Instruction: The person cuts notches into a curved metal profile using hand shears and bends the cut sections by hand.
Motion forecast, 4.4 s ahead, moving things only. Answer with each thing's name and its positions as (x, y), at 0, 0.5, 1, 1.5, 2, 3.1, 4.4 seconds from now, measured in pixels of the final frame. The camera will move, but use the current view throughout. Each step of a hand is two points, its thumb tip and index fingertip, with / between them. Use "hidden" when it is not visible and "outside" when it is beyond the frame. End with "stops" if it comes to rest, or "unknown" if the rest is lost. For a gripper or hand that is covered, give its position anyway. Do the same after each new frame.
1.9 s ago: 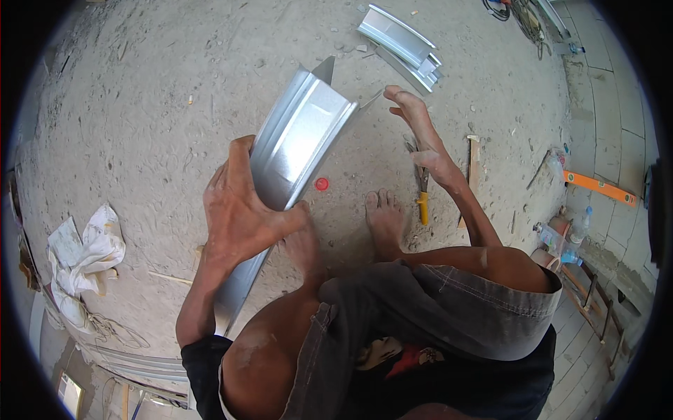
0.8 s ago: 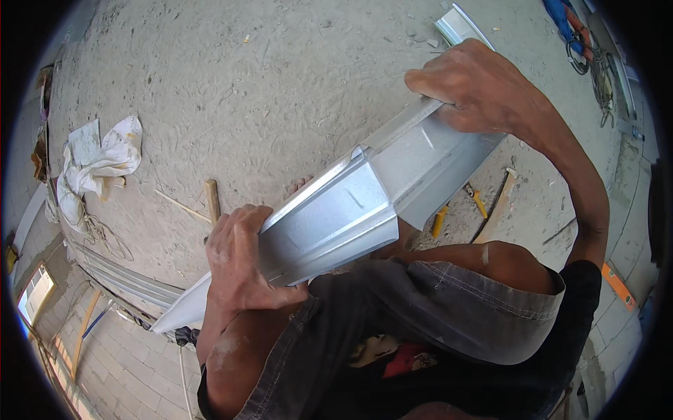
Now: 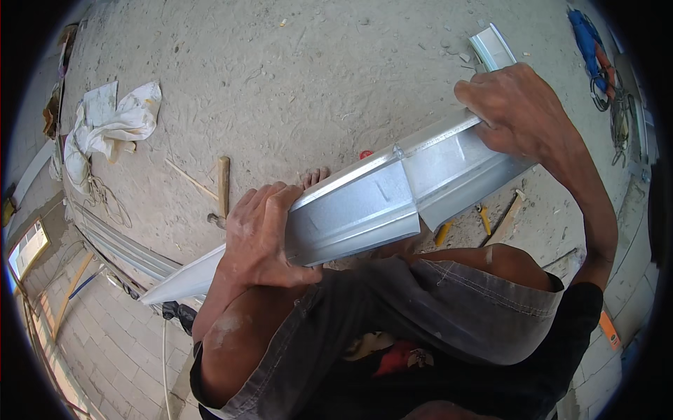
long silver metal channel profile: (326, 220) (211, 265) (216, 244) (226, 246) (316, 202) (310, 185) (234, 209)
short silver metal channel offcut: (457, 163) (474, 141) (488, 122) (500, 104) (434, 138) (379, 169) (351, 120)
left hand: (310, 251)/(292, 190) (330, 275)/(321, 184) (345, 246)/(324, 172) (340, 240)/(322, 168) (295, 259)/(281, 172) (293, 240)/(271, 160) (296, 142)/(287, 146)
right hand: (477, 113)/(478, 101) (345, 175)/(355, 164) (455, 89)/(471, 85) (502, 67)/(508, 56) (398, 96)/(387, 89) (352, 129)/(342, 118) (353, 90)/(348, 86)

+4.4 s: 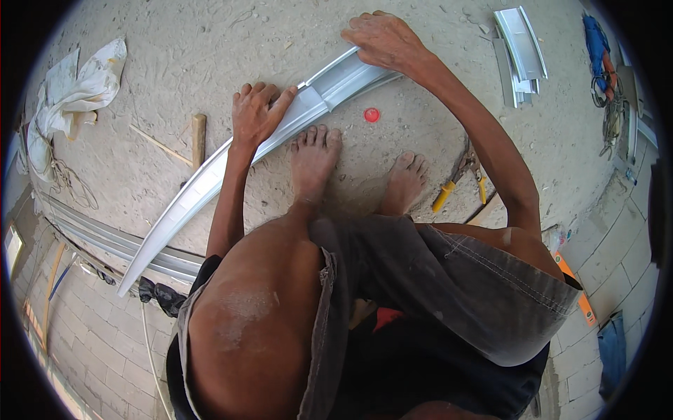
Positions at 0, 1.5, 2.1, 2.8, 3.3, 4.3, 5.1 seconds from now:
long silver metal channel profile: (216, 173) (275, 133) (222, 168) (220, 171) (220, 169) (258, 122) (267, 120)
short silver metal channel offcut: (357, 71) (350, 67) (351, 69) (358, 74) (360, 74) (494, 78) (494, 78)
yellow-handled metal shears: (463, 170) (463, 170) (463, 170) (463, 170) (463, 170) (463, 170) (448, 161)
left hand: (291, 93)/(277, 97) (284, 96)/(269, 102) (283, 98)/(273, 100) (321, 127)/(306, 125) (325, 124)/(305, 125) (359, 85)/(335, 92) (369, 83)/(347, 88)
right hand: (363, 39)/(357, 34) (312, 72)/(320, 71) (315, 73)/(321, 70) (325, 66)/(328, 64) (325, 66)/(328, 63) (508, 140)/(521, 120) (472, 185)/(455, 166)

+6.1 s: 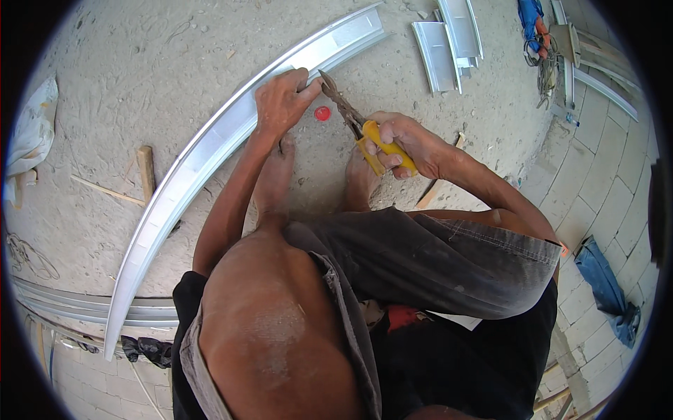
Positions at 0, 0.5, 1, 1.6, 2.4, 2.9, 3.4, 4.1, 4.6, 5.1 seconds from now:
long silver metal channel profile: (219, 142) (203, 144) (205, 138) (247, 116) (287, 128) (280, 133) (297, 137) (319, 135) (323, 142) (327, 142)
left hand: (321, 83)/(300, 88) (304, 85)/(269, 52) (310, 77)/(274, 56) (305, 96)/(277, 69) (330, 128)/(317, 91) (329, 126)/(316, 77) (343, 136)/(323, 88) (364, 140)/(334, 86) (366, 141)/(337, 101) (364, 140)/(340, 106)
right hand: (383, 139)/(364, 135) (377, 147)/(361, 139) (367, 142)/(352, 119) (371, 144)/(351, 118) (365, 150)/(375, 121) (359, 144)/(364, 112) (364, 150)/(372, 116) (359, 142)/(370, 112) (366, 144)/(380, 111) (358, 141)/(369, 110)

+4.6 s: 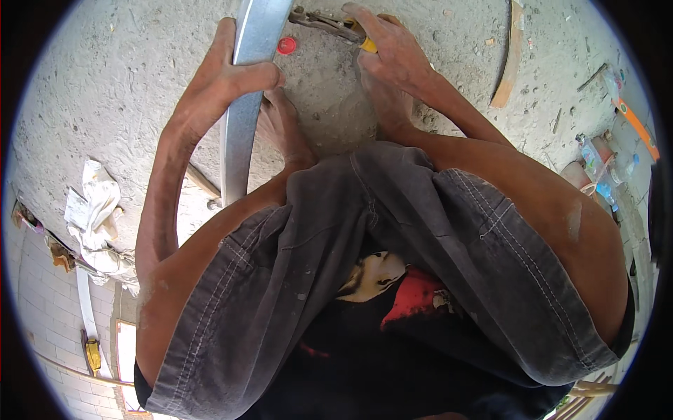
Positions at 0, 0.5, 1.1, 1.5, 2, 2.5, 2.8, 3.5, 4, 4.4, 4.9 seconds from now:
long silver metal channel profile: (244, 105) (246, 103) (249, 73) (248, 80) (252, 78) (248, 74) (242, 73) (240, 73) (228, 69) (213, 66) (157, 68)
yellow-handled metal shears: (342, 29) (341, 28) (342, 28) (345, 28) (347, 29) (338, 28) (334, 24) (327, 12) (345, 6) (351, 13) (354, 15)
left hand: (281, 76)/(256, 45) (280, 76)/(257, 49) (273, 88)/(248, 45) (271, 98)/(257, 44) (273, 98)/(259, 49) (272, 95)/(258, 43) (272, 78)/(245, 36) (248, 10)/(227, 21) (212, 2)/(211, 10) (184, 15)/(202, 20) (129, 13)/(180, 16)
right hand: (362, 51)/(349, 9) (359, 50)/(350, 10) (360, 44)/(353, 11) (364, 50)/(354, 6) (354, 46)/(343, 14) (351, 43)/(342, 12) (349, 42)/(339, 12) (360, 29)/(364, 17) (387, 19)/(399, 16) (393, 28)/(402, 24) (394, 31)/(399, 26)

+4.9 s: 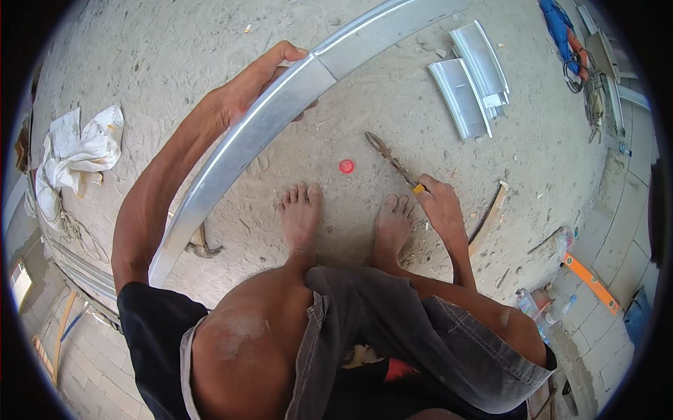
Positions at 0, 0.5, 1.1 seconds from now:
long silver metal channel profile: (276, 110) (278, 124) (303, 149)
left hand: (308, 51)/(316, 88) (309, 60)/(345, 107) (323, 68)/(328, 94)

